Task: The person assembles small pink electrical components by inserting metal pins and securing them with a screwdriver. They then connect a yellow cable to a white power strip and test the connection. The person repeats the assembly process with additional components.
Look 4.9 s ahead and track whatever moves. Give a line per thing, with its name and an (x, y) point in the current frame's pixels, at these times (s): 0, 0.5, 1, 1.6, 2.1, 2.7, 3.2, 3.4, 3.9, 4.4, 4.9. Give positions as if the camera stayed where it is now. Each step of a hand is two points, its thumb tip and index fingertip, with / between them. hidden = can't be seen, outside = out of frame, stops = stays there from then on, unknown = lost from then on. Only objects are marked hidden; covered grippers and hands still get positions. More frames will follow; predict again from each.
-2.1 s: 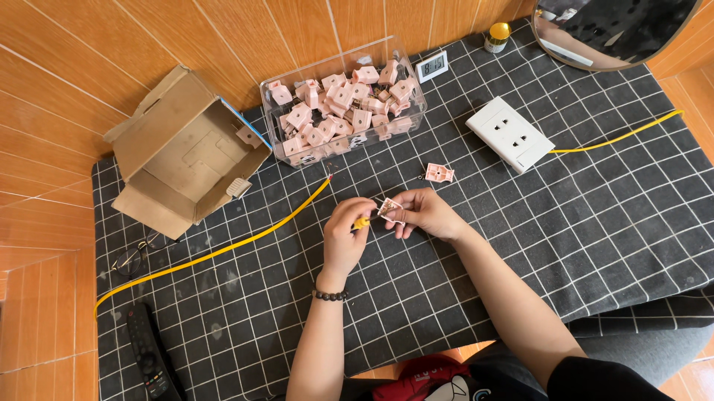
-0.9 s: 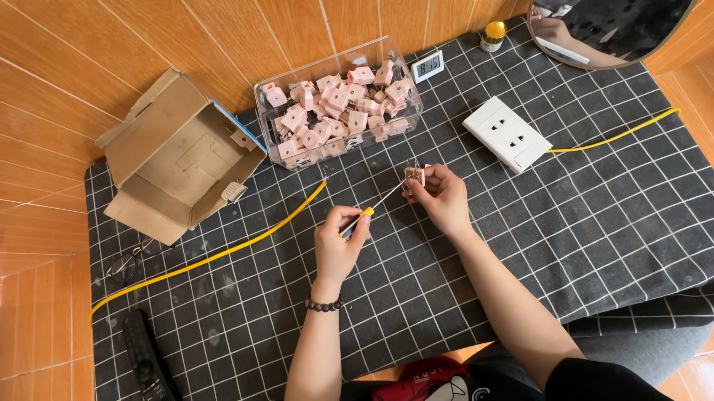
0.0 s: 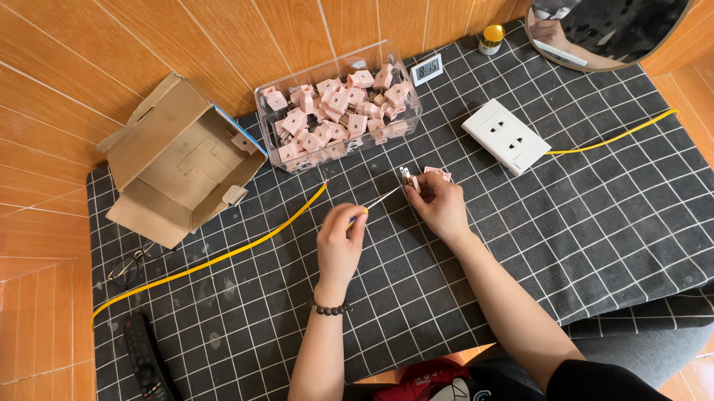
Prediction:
yellow and blue screwdriver: (366, 208) (366, 210) (367, 208) (368, 215) (368, 212) (352, 206) (358, 208) (358, 208) (357, 210) (357, 210) (351, 214)
pink plug half with metal pins: (411, 180) (412, 180) (411, 181) (410, 180) (414, 179) (429, 171) (433, 169) (433, 170) (440, 168) stops
pink plug cover: (438, 173) (438, 173) (438, 173) (438, 173) (438, 173) (438, 173) (438, 173) (438, 173) (438, 182) (437, 191) (436, 201)
left hand: (365, 213)/(364, 206) (365, 213)/(364, 204) (366, 215)/(369, 211) (358, 216)/(354, 200) (364, 215)/(367, 204) (349, 212)/(352, 203) (353, 217)/(358, 208) (353, 217)/(359, 208) (357, 217)/(359, 205) (358, 218)/(359, 207) (369, 216)/(373, 204)
right hand: (407, 190)/(413, 185) (408, 188)/(415, 184) (408, 189)/(413, 184) (409, 190)/(413, 184) (410, 187)/(415, 182) (426, 172)/(425, 168) (429, 168)/(428, 168) (430, 170)/(430, 171) (439, 168)/(442, 170) (437, 168)/(442, 166) (447, 163)/(439, 168)

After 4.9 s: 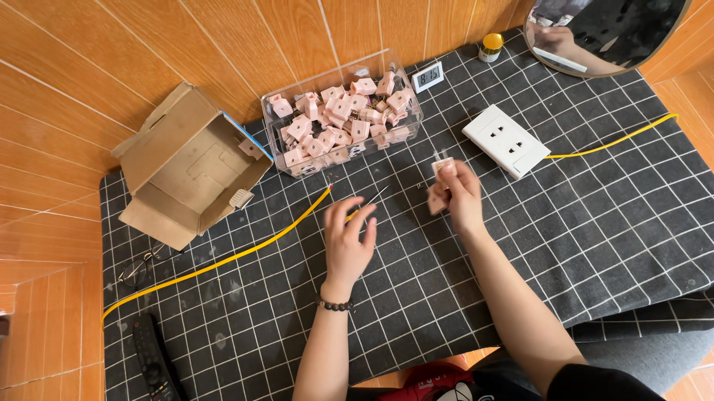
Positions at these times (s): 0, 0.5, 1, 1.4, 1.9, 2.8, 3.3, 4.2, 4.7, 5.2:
pink plug half with metal pins: (443, 168) (405, 197) (409, 194) (396, 206) (399, 202) (394, 201) (388, 209) (379, 227) stops
pink plug cover: (436, 202) (412, 230) (395, 219) (371, 208) (376, 206) (376, 207) (383, 208) (376, 225) (378, 226) (382, 227)
left hand: (372, 218)/(376, 206) (411, 240)/(409, 220) (397, 226)/(389, 216) (369, 213)/(359, 204) (385, 220)/(366, 198) (384, 222)/(367, 201) (389, 223)/(380, 203) (368, 214)/(371, 228) (372, 214)/(372, 229) (380, 216)/(376, 229)
right hand: (448, 166)/(440, 171) (407, 187)/(399, 195) (412, 185)/(396, 187) (397, 197)/(386, 198) (403, 194)/(390, 192) (399, 190)/(383, 195) (396, 198)/(378, 198) (383, 223)/(374, 208) (415, 190)/(423, 176) (421, 185)/(426, 187)

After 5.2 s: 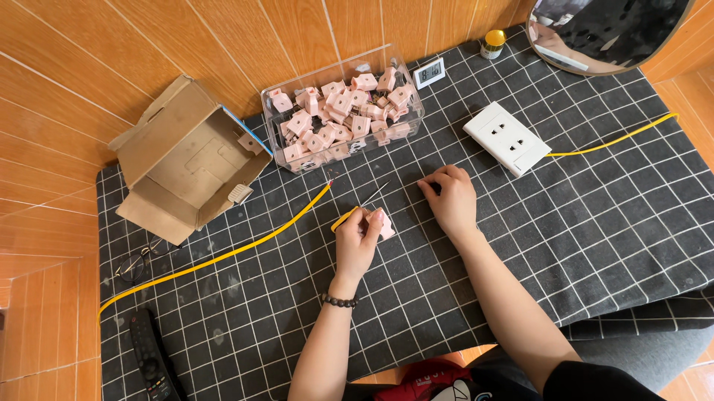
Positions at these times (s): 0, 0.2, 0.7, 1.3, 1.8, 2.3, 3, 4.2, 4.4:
right hand: (422, 183)/(427, 185) (423, 184)/(427, 184) (422, 188)/(424, 184) (379, 221)/(377, 215) (376, 219)/(377, 211) (377, 223)/(376, 201) (381, 216)/(382, 196) (387, 213)/(384, 215) (385, 217)/(381, 220)

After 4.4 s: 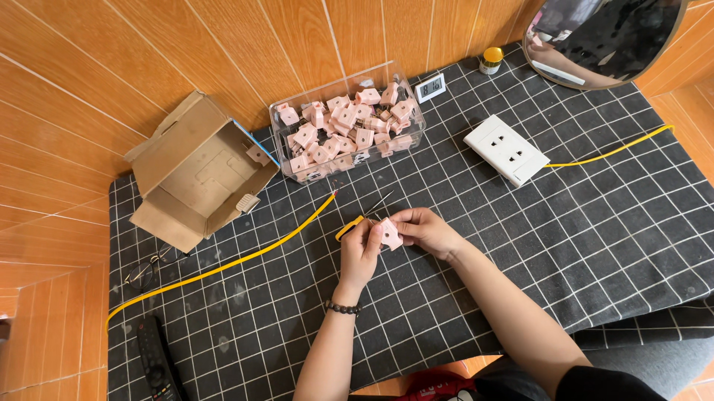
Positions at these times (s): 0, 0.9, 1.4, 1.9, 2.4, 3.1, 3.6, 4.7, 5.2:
pink plug cover: (389, 234) (386, 232) (386, 232) (386, 232) (386, 233) (383, 232) (382, 234) (394, 204) (425, 177)
left hand: (378, 224)/(383, 237) (377, 222)/(375, 239) (380, 220)/(376, 236) (384, 222)/(377, 235) (385, 223)/(378, 235) (373, 222)/(373, 238) (371, 222)/(375, 241) (368, 222)/(366, 219) (351, 217)/(352, 209)
right hand: (389, 224)/(384, 228) (393, 218)/(385, 224) (386, 232)/(379, 227) (383, 239)/(378, 231) (383, 239)/(378, 232) (389, 228)/(380, 228) (383, 233)/(377, 230) (396, 211)/(393, 206) (421, 185)/(421, 178)

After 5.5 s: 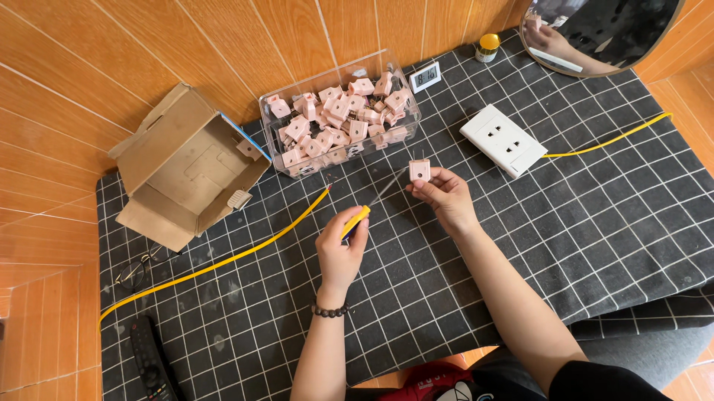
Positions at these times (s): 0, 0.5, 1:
left hand: (366, 218)/(362, 206) (375, 227)/(370, 215) (378, 224)/(374, 213)

